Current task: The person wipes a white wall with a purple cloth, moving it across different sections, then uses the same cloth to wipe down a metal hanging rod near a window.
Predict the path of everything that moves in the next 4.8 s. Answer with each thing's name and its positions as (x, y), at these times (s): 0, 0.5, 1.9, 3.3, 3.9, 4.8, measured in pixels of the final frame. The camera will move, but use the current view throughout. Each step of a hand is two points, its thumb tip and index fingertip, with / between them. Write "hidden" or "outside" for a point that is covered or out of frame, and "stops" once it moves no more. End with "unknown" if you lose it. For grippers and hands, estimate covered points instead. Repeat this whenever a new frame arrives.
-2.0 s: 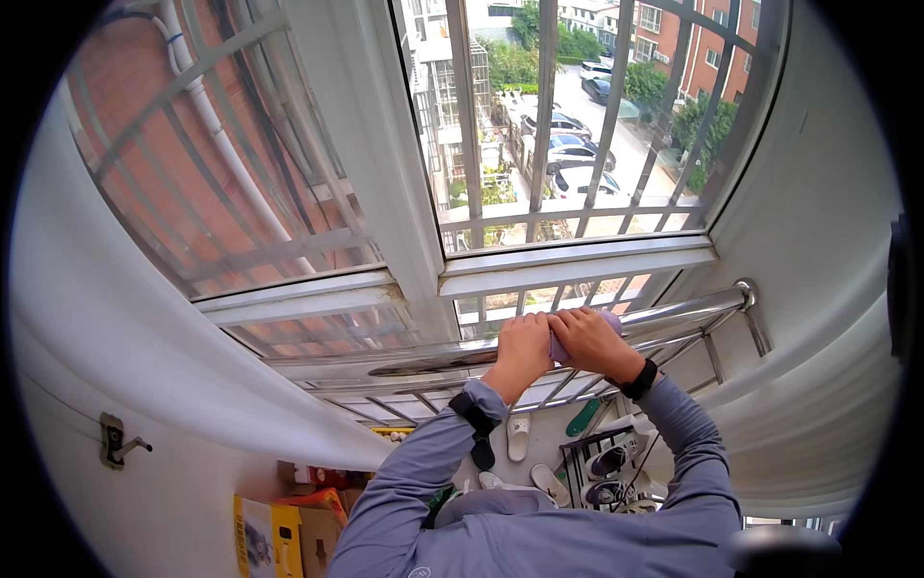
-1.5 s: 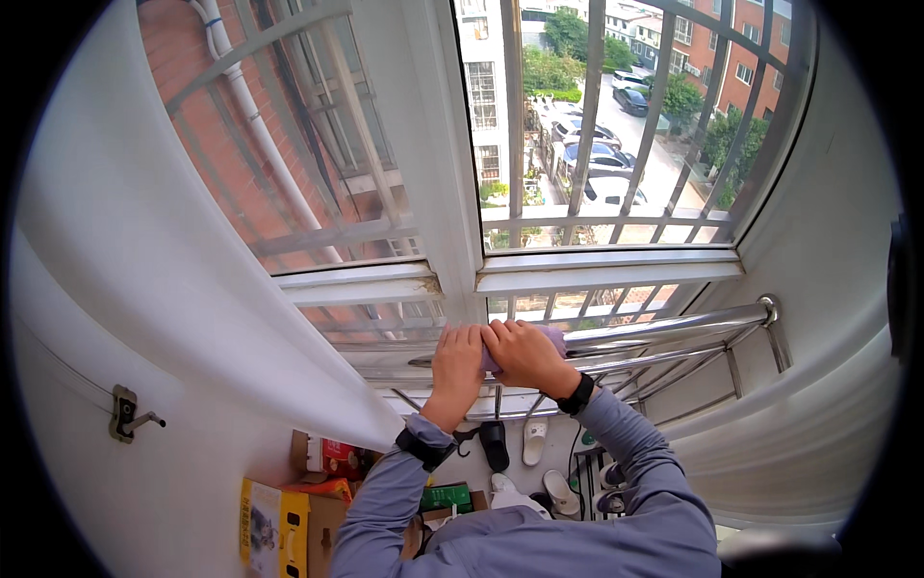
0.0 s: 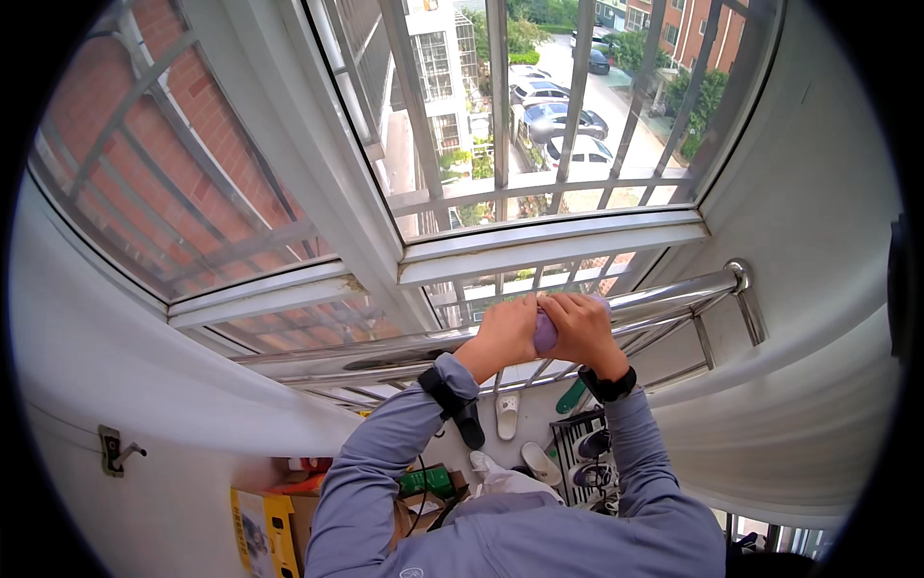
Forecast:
purple cloth: (560, 319) (564, 319) (567, 321) (524, 329) (377, 349) (682, 295)
left hand: (537, 345)/(531, 311) (526, 331)/(530, 309) (527, 330)/(529, 309) (488, 339)/(495, 315) (354, 364)/(341, 335) (656, 303)/(655, 289)
right hand: (537, 340)/(542, 304) (535, 332)/(545, 303) (545, 325)/(542, 309) (505, 330)/(500, 305) (356, 353)/(344, 328) (658, 305)/(661, 280)

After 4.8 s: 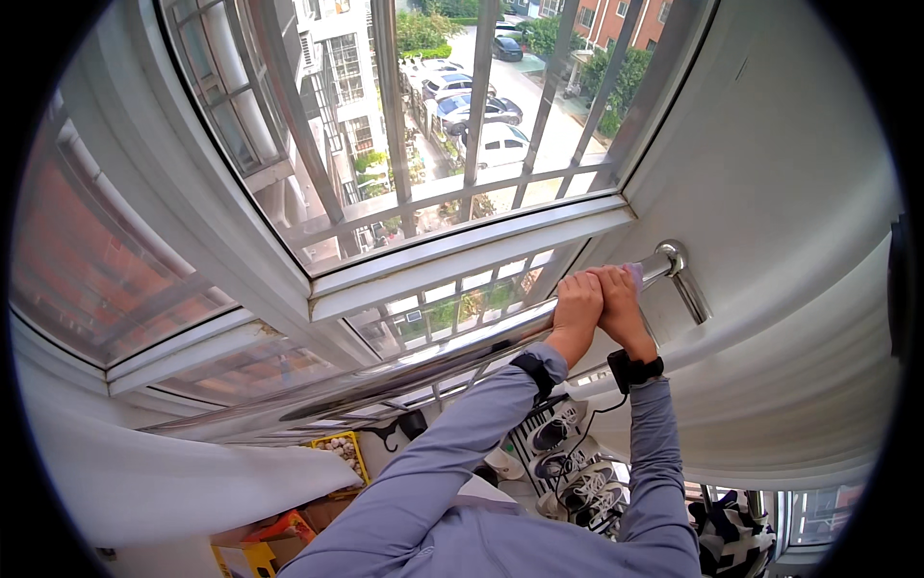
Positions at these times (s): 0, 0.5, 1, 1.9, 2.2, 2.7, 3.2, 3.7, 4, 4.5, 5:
purple cloth: (612, 285) (653, 261) (612, 272) (342, 387) (341, 393) (333, 399) (328, 397) (432, 366) (512, 343) (391, 390) (307, 418)
left hand: (586, 295)/(583, 281) (631, 277)/(630, 260) (593, 286)/(589, 269) (301, 401)/(291, 385) (301, 403)/(290, 388) (308, 401)/(300, 400) (303, 397)/(286, 402) (424, 390)/(411, 355) (496, 372)/(505, 329) (379, 424)/(371, 391) (300, 447)/(265, 417)
right hand: (588, 298)/(588, 272) (628, 276)/(628, 252) (596, 290)/(591, 256) (308, 392)/(305, 384) (310, 395)/(305, 385) (314, 404)/(302, 387) (302, 405)/(289, 384) (435, 382)/(416, 347) (507, 360)/(508, 319) (386, 405)/(364, 373) (300, 446)/(265, 419)

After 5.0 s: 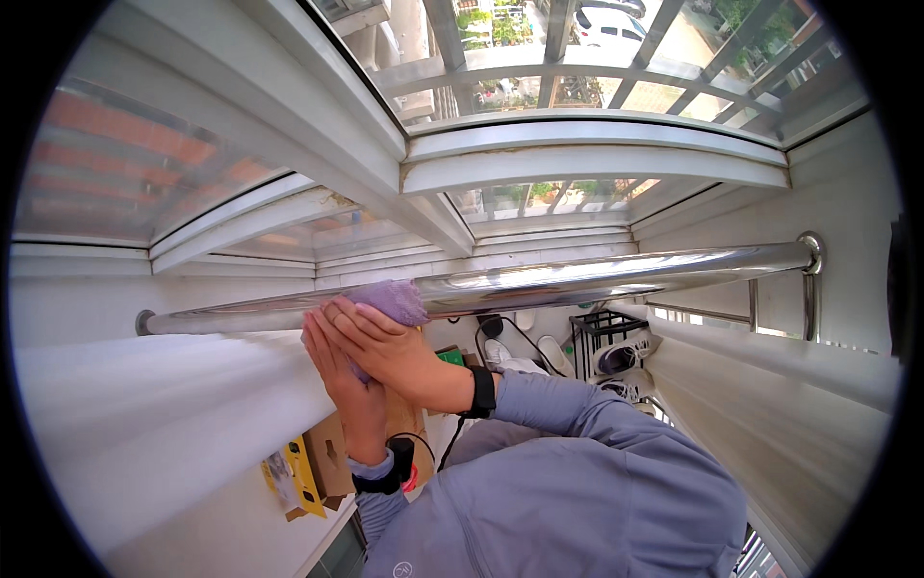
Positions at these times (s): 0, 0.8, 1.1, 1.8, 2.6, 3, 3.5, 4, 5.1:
purple cloth: (375, 315) (462, 272) (394, 441) outside outside outside outside (263, 576) (240, 542)
left hand: (361, 347)/(322, 311) (454, 290)/(445, 263) (390, 451)/(387, 438) outside outside outside outside outside (260, 552)/(245, 549)
right hand: (361, 348)/(322, 317) (467, 275)/(445, 234) (397, 451)/(381, 431) outside outside outside outside (273, 575)/(264, 577) (248, 542)/(235, 537)

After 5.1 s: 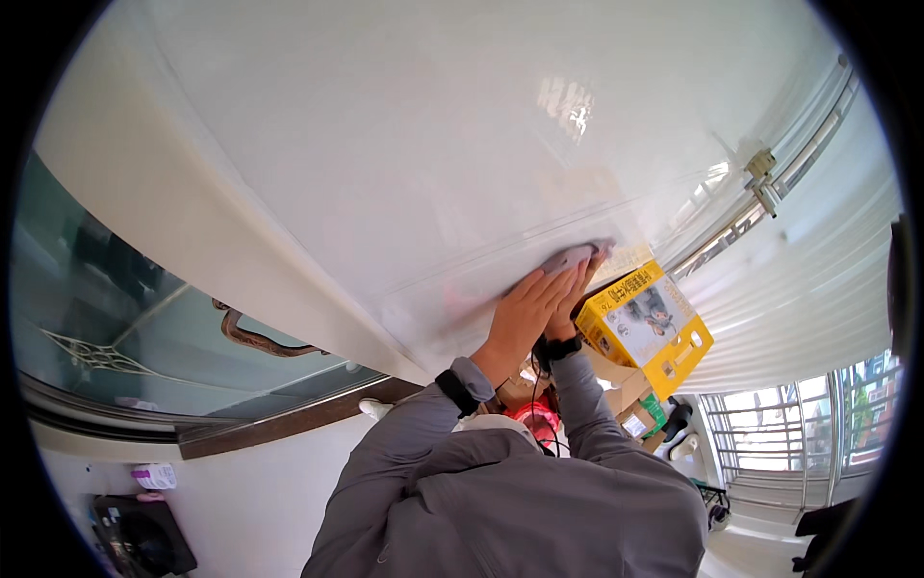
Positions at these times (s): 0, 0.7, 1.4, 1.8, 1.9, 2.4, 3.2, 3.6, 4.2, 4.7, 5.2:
purple cloth: (575, 262) (591, 260) (435, 274) (388, 263) (369, 259) (450, 176) (597, 58) (254, 57) (376, 293) (426, 334) (371, 219)
left hand: (550, 302)/(568, 273) (585, 296)/(612, 267) (401, 326)/(418, 281) (317, 179)/(311, 90) (321, 219)/(323, 158) (401, 198)/(410, 143) (552, 150)/(581, 71) (207, 175)/(186, 81) (381, 361)/(349, 315) (407, 374)/(408, 354) (334, 297)/(326, 254)
right hand: (559, 275)/(583, 253) (582, 275)/(610, 252) (428, 303)/(413, 259) (399, 163)/(308, 88) (398, 190)/(323, 120) (440, 169)/(399, 111) (571, 110)/(574, 24) (295, 153)/(186, 47) (393, 336)/(349, 300) (427, 363)/(414, 344) (383, 277)/(337, 236)

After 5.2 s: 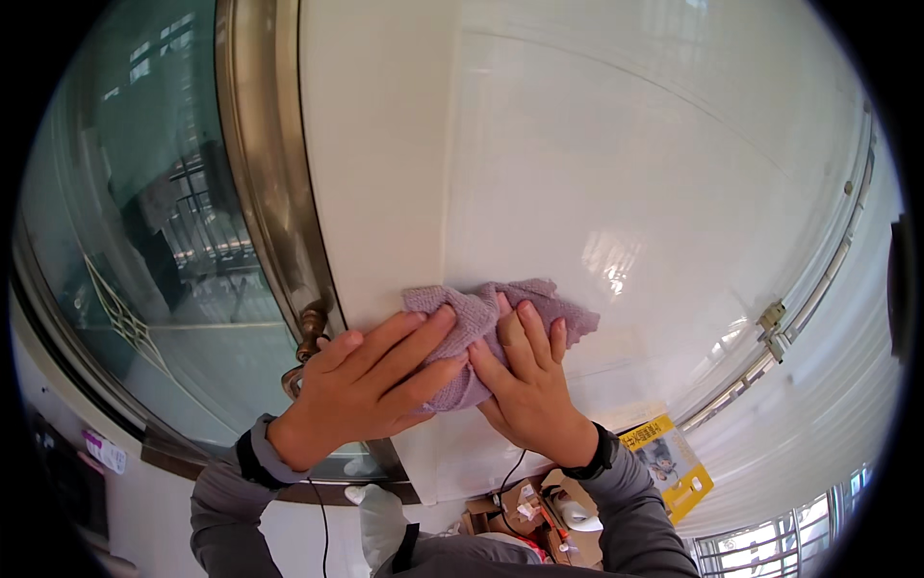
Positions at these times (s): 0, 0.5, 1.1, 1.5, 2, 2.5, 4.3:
purple cloth: (484, 335) (587, 17) (685, 119) (628, 268) (717, 227) (741, 275) (482, 421)
left hand: (434, 386)/(453, 351) (481, 93)/outside (609, 170)/(666, 127) (580, 312)/(610, 279) (687, 268)/(722, 226) (719, 300)/(746, 272) (468, 452)/(472, 424)
right hand: (469, 383)/(452, 339) (556, 111)/outside (665, 187)/(675, 104) (592, 308)/(606, 259) (677, 268)/(714, 219) (702, 289)/(733, 264) (474, 443)/(471, 415)

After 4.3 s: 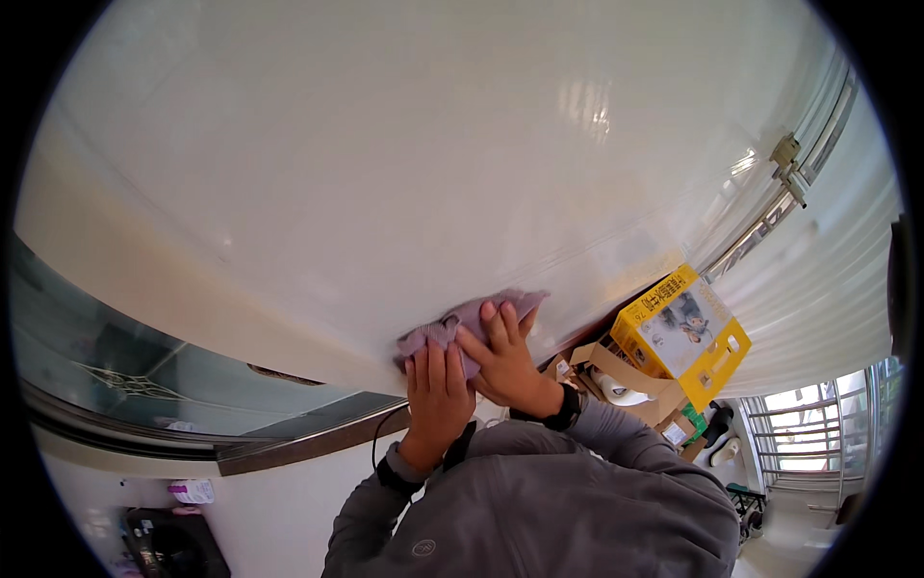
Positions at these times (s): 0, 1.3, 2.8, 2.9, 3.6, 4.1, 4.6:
purple cloth: (465, 329) (594, 242) (441, 340) (440, 339) (441, 348) (390, 372) (360, 357)
left hand: (462, 367)/(451, 339) (585, 296)/(602, 253) (457, 378)/(415, 352) (461, 370)/(420, 349) (437, 392)/(427, 353) (418, 390)/(413, 398) (394, 396)/(368, 386)
right hand: (465, 354)/(446, 330) (565, 275)/(601, 226) (449, 377)/(427, 339) (456, 377)/(433, 338) (447, 372)/(431, 337) (377, 400)/(359, 388) (370, 380)/(333, 371)

